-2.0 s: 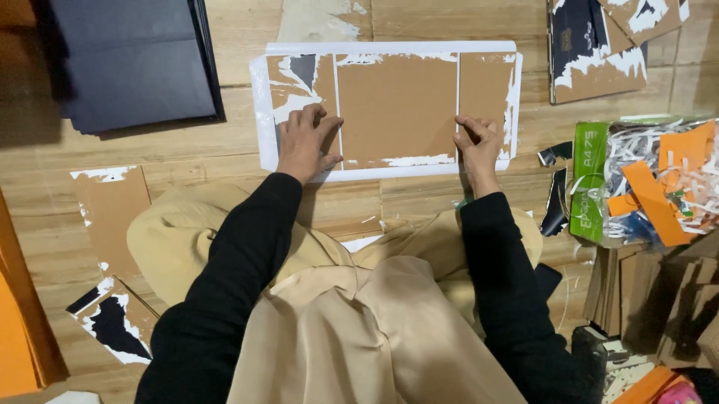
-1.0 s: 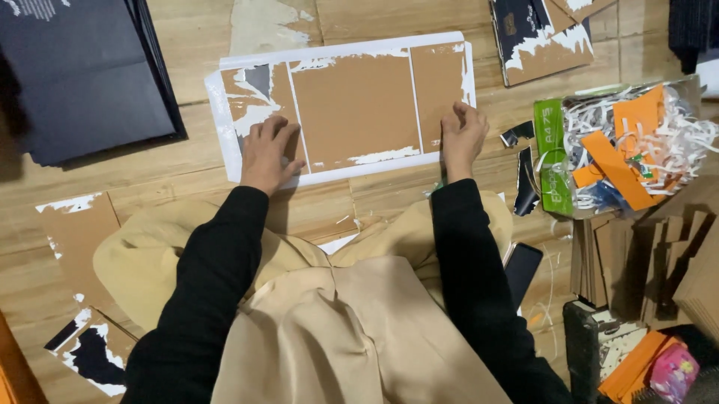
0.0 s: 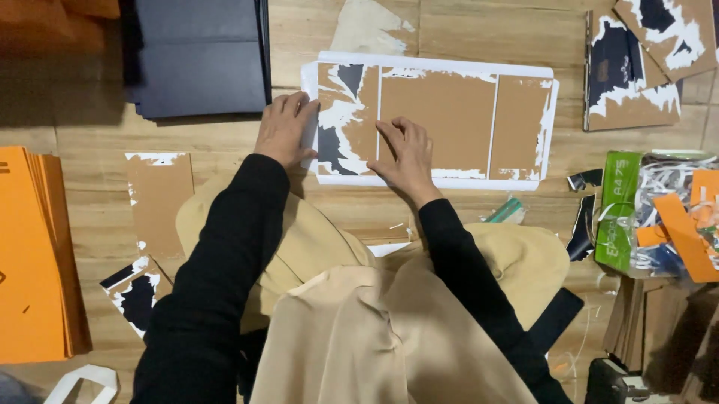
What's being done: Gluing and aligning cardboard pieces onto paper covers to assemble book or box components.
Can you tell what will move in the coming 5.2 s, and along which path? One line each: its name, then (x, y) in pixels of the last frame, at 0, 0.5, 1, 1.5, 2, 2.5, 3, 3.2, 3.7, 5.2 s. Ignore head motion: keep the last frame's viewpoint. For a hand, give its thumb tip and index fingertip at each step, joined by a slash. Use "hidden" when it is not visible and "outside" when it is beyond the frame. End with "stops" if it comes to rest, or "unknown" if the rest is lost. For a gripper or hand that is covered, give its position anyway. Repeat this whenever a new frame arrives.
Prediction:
right hand: (368, 167)/(377, 125) (369, 169)/(378, 121) (369, 169)/(378, 123) (373, 163)/(379, 122) (373, 162)/(378, 122) (373, 164)/(379, 123) (372, 165)/(378, 125) (373, 164)/(374, 128) (372, 150)/(382, 100) (375, 151)/(382, 103)

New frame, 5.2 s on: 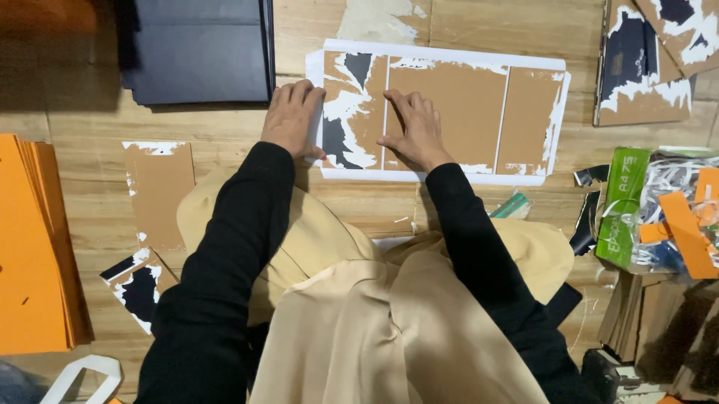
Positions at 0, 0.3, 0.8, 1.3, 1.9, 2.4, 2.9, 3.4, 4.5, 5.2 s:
small green creasing tool: (511, 205) (511, 205) (511, 205) (511, 205) (511, 205) (511, 205) (511, 205) (511, 205) (511, 205) (486, 180)
left hand: (323, 155)/(322, 93) (322, 154)/(322, 92) (323, 156)/(321, 92) (379, 169)/(384, 119) (380, 166)/(382, 121) (379, 167)/(385, 119) (395, 163)/(407, 153) (402, 175)/(397, 153) (466, 181)/(463, 147) (464, 170)/(465, 150)
right hand: (378, 144)/(386, 93) (377, 145)/(386, 94) (377, 143)/(386, 93) (471, 156)/(488, 118) (481, 176)/(500, 136) (480, 172)/(499, 137) (437, 189)/(433, 164) (438, 177)/(435, 162) (503, 184)/(529, 163) (482, 195)/(488, 175)

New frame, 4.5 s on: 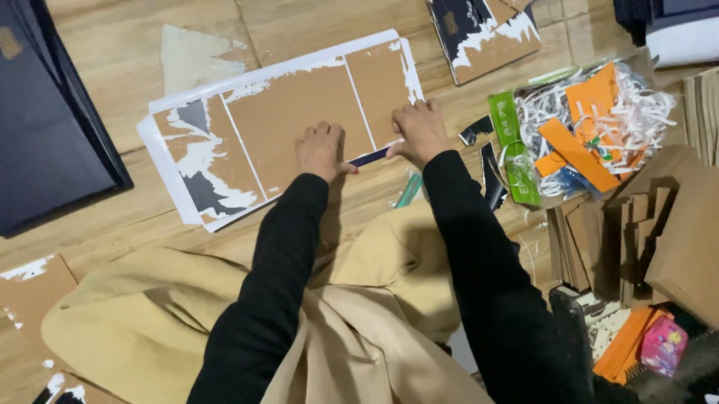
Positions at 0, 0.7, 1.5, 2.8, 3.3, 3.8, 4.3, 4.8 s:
small green creasing tool: (409, 190) (366, 165) (426, 131) (324, 169) (328, 168) (294, 188) (389, 146) (251, 216)
left hand: (354, 172)/(337, 143) (351, 162)/(341, 145) (348, 160)/(342, 147) (285, 185)/(274, 172) (284, 184)/(271, 171) (286, 184)/(272, 170) (261, 196)/(250, 176) (256, 194)/(245, 175)
right hand: (388, 161)/(400, 133) (373, 179)/(368, 159) (423, 142)/(431, 130) (330, 182)/(329, 168) (339, 180)/(337, 164) (302, 200)/(298, 181) (386, 156)/(396, 142) (257, 230)/(259, 210)

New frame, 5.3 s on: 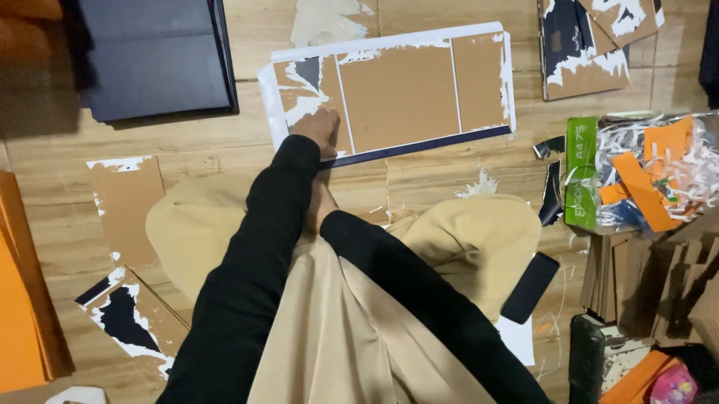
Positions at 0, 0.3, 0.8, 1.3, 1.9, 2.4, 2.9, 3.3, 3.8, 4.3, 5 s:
navy paper cover with cardboard panels: (390, 97) (397, 94) (395, 97) (396, 97) (400, 101) (396, 97) (405, 101) stops
small green creasing tool: (344, 187) (349, 196) (377, 172) (376, 170) (444, 143) (325, 160) (400, 152) (508, 127) (359, 150) (371, 167) (506, 125)
left hand: (335, 152)/(331, 131) (323, 144)/(323, 132) (324, 168)/(312, 141) (322, 163)/(311, 141) (323, 161)/(317, 134) (310, 142)/(313, 125) (347, 165)/(317, 137) (347, 164)/(319, 140) (347, 160)/(318, 134) (340, 156)/(322, 138) (343, 163)/(319, 138)
right hand: (308, 201)/(308, 199) (346, 206)/(350, 185) (372, 185)/(384, 166) (371, 185)/(383, 165) (445, 163)/(448, 141) (333, 185)/(324, 164) (408, 170)/(401, 151) (508, 139)/(520, 126) (357, 170)/(359, 147) (369, 185)/(369, 163) (505, 140)/(515, 126)

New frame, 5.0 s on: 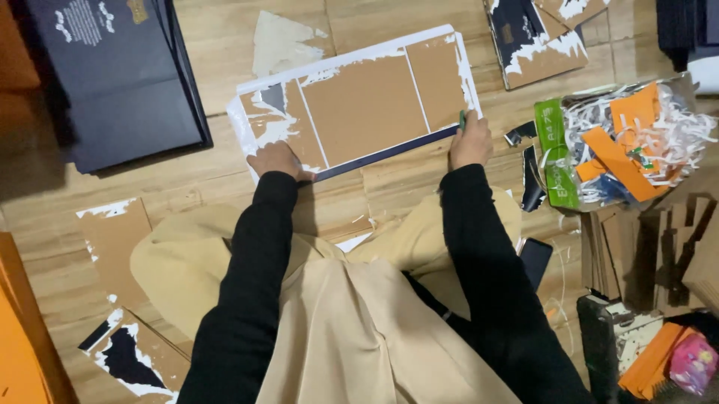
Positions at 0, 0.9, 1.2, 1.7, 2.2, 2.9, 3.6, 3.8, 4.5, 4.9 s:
navy paper cover with cardboard panels: (357, 108) (361, 120) (363, 126) (401, 114) (456, 82) (357, 135) (349, 124) (350, 123) (346, 125) (344, 127)
small green creasing tool: (463, 120) (514, 139) (508, 152) stops
left hand: (311, 178)/(284, 159) (373, 176)/(380, 142) (382, 173)/(397, 152) (388, 114)/(409, 89) (325, 95)/(339, 40) (332, 174)/(338, 158) (338, 182)/(324, 169) (334, 181)/(320, 165) (290, 190)/(277, 176) (344, 176)/(344, 147)
right hand: (460, 133)/(466, 119) (501, 138)/(525, 137) (472, 151)/(488, 143) (446, 155)/(447, 157) (490, 111)/(502, 90) (356, 169)/(352, 164) (356, 171)/(356, 160) (356, 175)/(358, 160) (355, 178)/(364, 156) (355, 177)/(364, 155)

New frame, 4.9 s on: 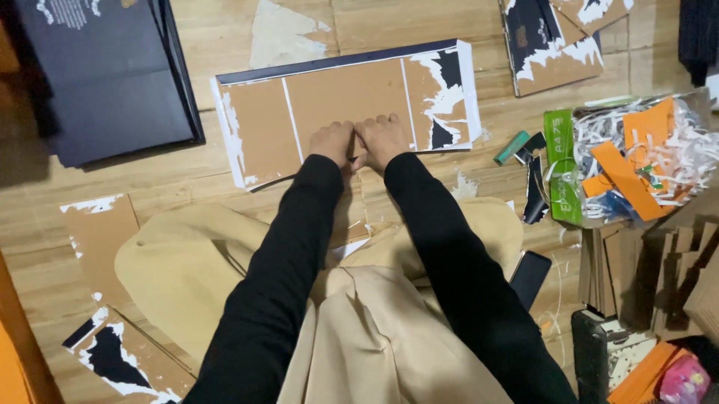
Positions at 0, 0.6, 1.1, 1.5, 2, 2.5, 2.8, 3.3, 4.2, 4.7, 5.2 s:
navy paper cover with cardboard panels: (346, 112) (353, 112) (357, 110) (356, 111) (355, 113) (354, 115) (353, 115) (350, 120) (351, 120) (363, 119) (351, 121)
small green creasing tool: (511, 147) (511, 147) (511, 147) (511, 147) (511, 147) (520, 144) (433, 153) (453, 145) (435, 152) (472, 144) (438, 150)
left hand: (345, 164)/(346, 134) (369, 161)/(367, 131) (420, 159)/(413, 139) (420, 158)/(413, 142) (428, 158)/(414, 144) (426, 153)/(414, 142) (423, 150)/(415, 141) (417, 152)/(412, 144) (415, 149)/(412, 143) (394, 166)/(379, 152) (378, 160)/(370, 150)
right hand: (356, 166)/(366, 143) (441, 144)/(456, 129) (456, 149)/(473, 129) (456, 150)/(470, 134) (459, 145)/(469, 134) (516, 151)/(531, 143) (443, 168)/(440, 146) (457, 161)/(459, 145) (440, 169)/(439, 150) (468, 153)/(479, 139) (439, 165)/(443, 147)

